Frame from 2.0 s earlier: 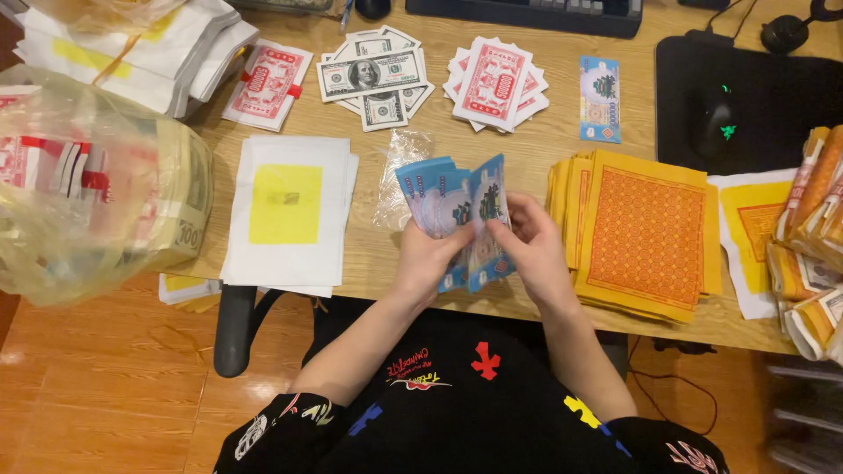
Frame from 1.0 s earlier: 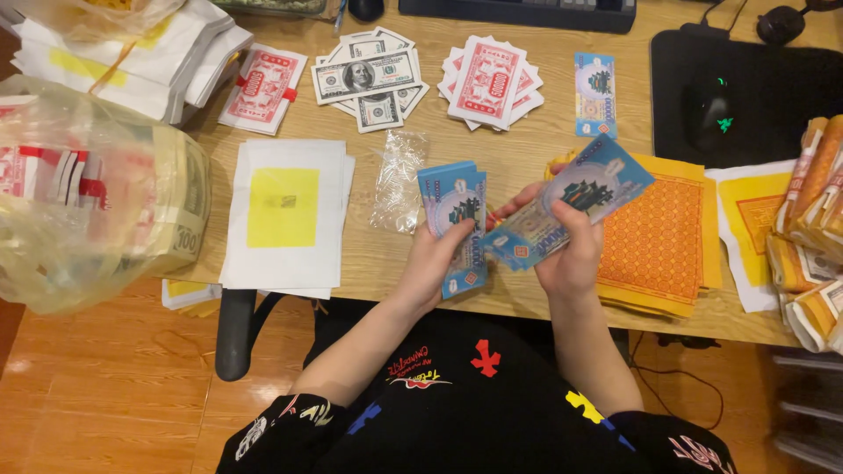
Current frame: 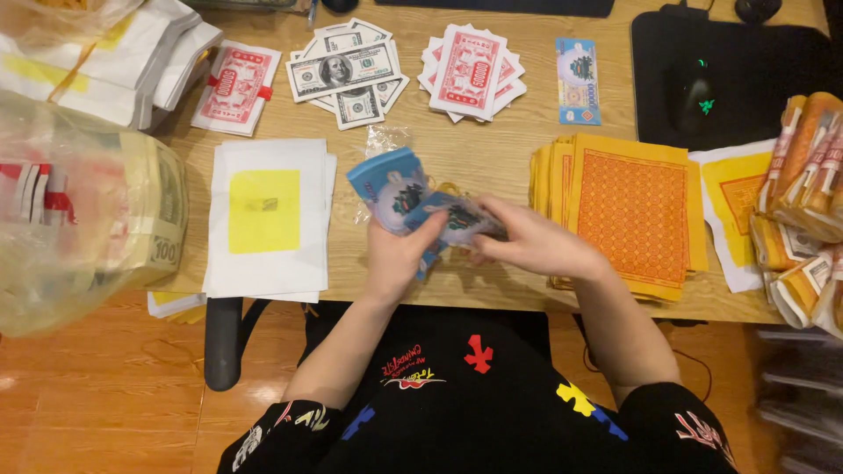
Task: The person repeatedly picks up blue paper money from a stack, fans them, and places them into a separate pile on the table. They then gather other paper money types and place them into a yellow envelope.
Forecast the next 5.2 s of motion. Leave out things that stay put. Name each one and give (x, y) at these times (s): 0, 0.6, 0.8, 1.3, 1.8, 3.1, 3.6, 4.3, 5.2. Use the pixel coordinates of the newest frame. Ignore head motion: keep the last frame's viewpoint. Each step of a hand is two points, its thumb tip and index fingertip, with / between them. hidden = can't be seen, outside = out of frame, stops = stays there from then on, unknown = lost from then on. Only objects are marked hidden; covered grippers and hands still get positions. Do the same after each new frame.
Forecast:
thick stack of blue paper money: (399, 208) (408, 202) (412, 203) (418, 210) (425, 216) (415, 210) (420, 220) (441, 226) (445, 226)
small bunch of blue paper money: (458, 219) (607, 68) (589, 76) stops
small bunch of blue paper money: hidden hidden hidden hidden hidden (490, 224) (461, 230) (521, 225) (544, 211)
left hand: (451, 218)/(429, 195) (429, 194)/(432, 189) (438, 200)/(434, 190) (452, 209)/(444, 190) (455, 210)/(446, 196) (455, 214)/(442, 198) (470, 234)/(453, 205) (456, 211)/(456, 207) (476, 238)/(470, 211)
right hand: (471, 246)/(463, 221) (642, 59)/(645, 67) (621, 69)/(632, 75) (619, 60)/(646, 46) (445, 233)/(450, 194) (499, 216)/(503, 213) (472, 224)/(475, 215) (503, 218)/(514, 196) (515, 211)/(511, 184)

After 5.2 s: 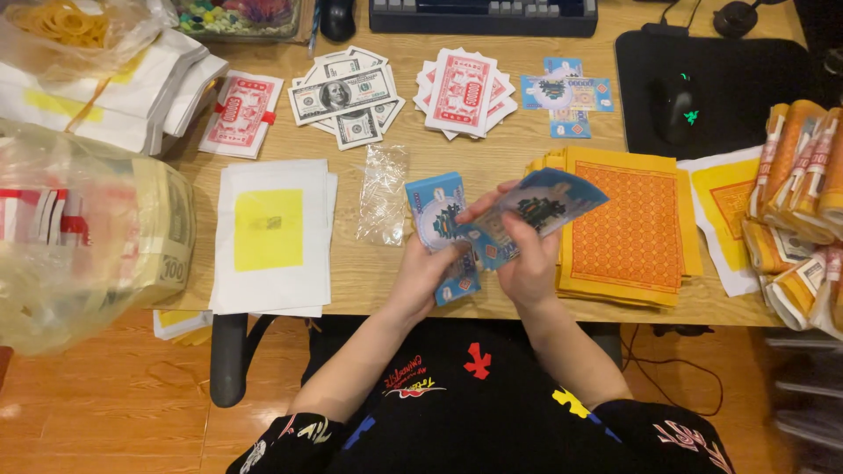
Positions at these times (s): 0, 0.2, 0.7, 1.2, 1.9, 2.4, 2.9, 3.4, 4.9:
thick stack of blue paper money: (443, 236) (444, 236) (419, 225) (419, 223) (425, 226) (430, 233) (423, 227) (421, 231) (428, 238)
small bunch of blue paper money: (533, 216) (517, 219) (503, 191) (596, 74) (571, 95) (567, 101) stops
small bunch of blue paper money: hidden hidden hidden hidden hidden hidden (518, 206) (476, 239) (492, 233)
left hand: (473, 246)/(466, 220) (473, 243)/(467, 217) (464, 234)/(444, 213) (436, 217)/(448, 213) (448, 223)/(446, 213) (456, 229)/(446, 214) (452, 224)/(447, 217) (468, 241)/(453, 219) (472, 235)/(465, 223)
right hand: (507, 218)/(503, 192) (491, 223)/(486, 200) (513, 195)/(509, 177) (624, 63)/(628, 63) (597, 82)/(601, 78) (436, 259)/(444, 217) (517, 217)/(512, 216) (469, 245)/(480, 229) (481, 227)/(483, 219)

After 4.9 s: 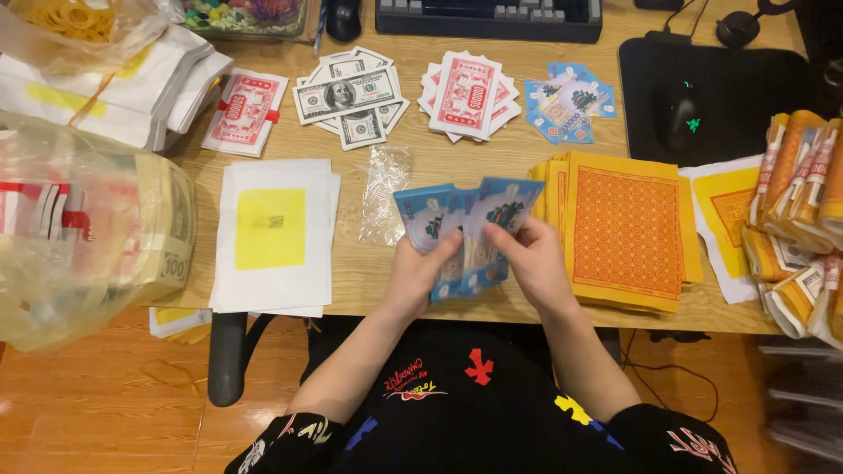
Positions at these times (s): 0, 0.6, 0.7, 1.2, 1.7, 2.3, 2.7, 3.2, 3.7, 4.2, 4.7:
thick stack of blue paper money: (431, 237) (447, 243) (453, 243) (462, 248) (461, 252) (457, 249) (455, 249) (399, 218) (412, 224) (415, 228) (429, 228)
small bunch of blue paper money: (494, 233) (523, 234) (535, 227) (568, 216) (553, 217) (550, 212) (548, 212) (487, 208) (601, 79) (572, 100) (572, 100)
left hand: (474, 235)/(468, 223) (480, 251)/(471, 231) (491, 261)/(482, 232) (492, 273)/(484, 240) (506, 275)/(493, 235) (507, 263)/(494, 230) (500, 266)/(485, 229) (441, 229)/(423, 216) (441, 219)/(431, 207) (447, 223)/(435, 204) (458, 225)/(455, 216)
right hand: (483, 228)/(485, 219) (507, 223)/(518, 206) (514, 218)/(514, 203) (569, 219)/(564, 180) (570, 212)/(551, 176) (562, 213)/(549, 168) (554, 210)/(541, 173) (523, 209)/(531, 196) (620, 103)/(619, 107) (629, 92)/(630, 99) (463, 224)/(469, 213)

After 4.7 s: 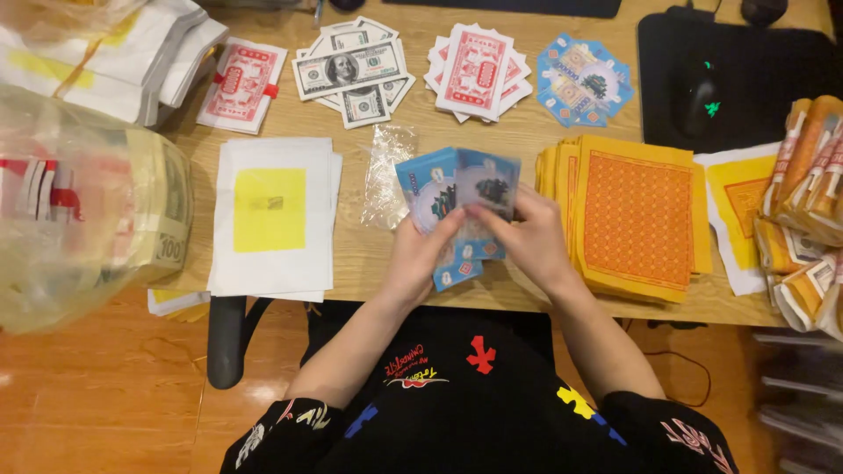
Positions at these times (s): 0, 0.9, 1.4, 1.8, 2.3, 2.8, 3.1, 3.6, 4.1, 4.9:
thick stack of blue paper money: (436, 215) (444, 220) (424, 215) (427, 221) (447, 227) (452, 235) (464, 241) (456, 236) stops
small bunch of blue paper money: (485, 200) (510, 216) (478, 236) (502, 215) (507, 216) (588, 215) (541, 232) (529, 209) (587, 98) (592, 86)
left hand: (467, 212)/(464, 202) (483, 229)/(474, 215) (467, 223)/(456, 207) (457, 198)/(456, 195) (480, 222)/(471, 208) (478, 227)/(479, 218) (484, 243)/(482, 220) (490, 243)/(481, 209) (470, 222)/(482, 218) (484, 233)/(481, 217)
right hand: (471, 211)/(478, 200) (504, 206)/(511, 197) (482, 234)/(498, 198) (502, 206)/(507, 201) (486, 219)/(508, 197) (572, 210)/(580, 185) (517, 233)/(512, 211) (526, 193)/(495, 188) (591, 95)/(610, 69) (607, 47)/(610, 39)

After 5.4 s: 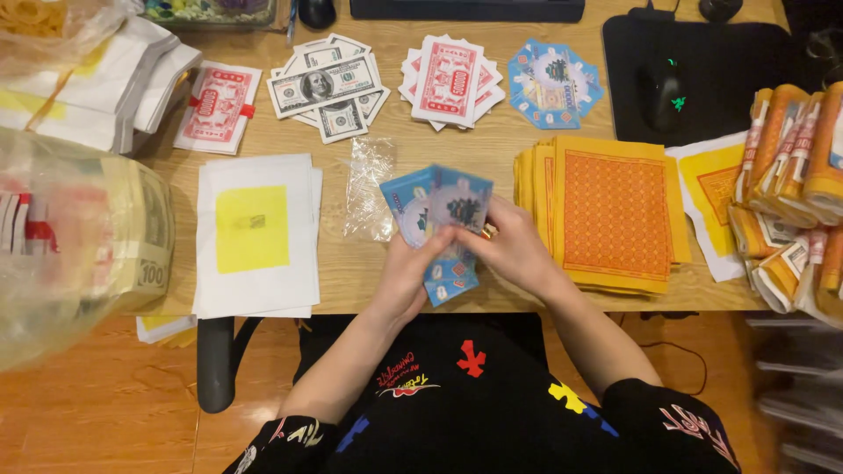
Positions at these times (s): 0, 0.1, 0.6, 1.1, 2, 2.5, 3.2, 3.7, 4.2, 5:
thick stack of blue paper money: (424, 237) (429, 233) (424, 236) (418, 236) (412, 233) (426, 239) (425, 236) (433, 238) (433, 237) (411, 223)
small bunch of blue paper money: (460, 216) (483, 202) (492, 245) (468, 242) (459, 237) (484, 223) (543, 206) (518, 211) (518, 208) (597, 52)
left hand: (453, 225)/(450, 212) (448, 220)/(450, 212) (454, 229)/(447, 213) (472, 243)/(458, 218) (466, 237)/(455, 221) (454, 222)/(456, 214) (443, 229)/(443, 216) (449, 238)/(444, 217) (446, 243)/(442, 220) (431, 212)/(437, 205)
right hand: (451, 233)/(461, 214) (475, 210)/(480, 202) (492, 246)/(490, 251) (467, 246)/(473, 226) (462, 234)/(475, 206) (481, 210)/(487, 200) (538, 199)/(552, 164) (506, 209)/(515, 180) (510, 200)/(514, 177) (632, 52)/(636, 54)

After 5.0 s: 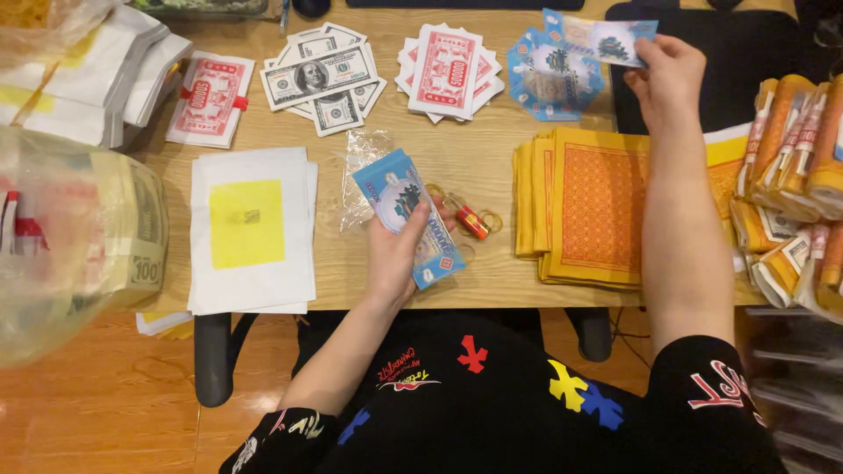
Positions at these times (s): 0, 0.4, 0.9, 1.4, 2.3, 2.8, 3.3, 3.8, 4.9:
thick stack of blue paper money: (407, 217) (409, 218) (416, 229) (412, 226) (413, 224) (410, 226) (408, 228) (422, 236) (432, 241)
small bunch of blue paper money: (599, 39) (569, 71) (562, 74) stops
small bunch of blue paper money: hidden hidden hidden (504, 209) (505, 214) (481, 233) (471, 250) (483, 228) (526, 217)
left hand: (428, 206)/(434, 198) (432, 208)/(432, 202) (438, 209)/(433, 200) (443, 217)/(441, 208) (443, 216)/(443, 204) (451, 227)/(443, 211) (465, 238)/(449, 213) (456, 223)/(451, 212) (455, 241)/(448, 219)
right hand: (636, 39)/(640, 41) (605, 51)/(611, 47) (428, 236)/(429, 181) (498, 210)/(499, 203) (504, 200)/(522, 175) (479, 219)/(486, 198) (456, 233)/(461, 219) (470, 216)/(485, 196) (500, 224)/(498, 189)

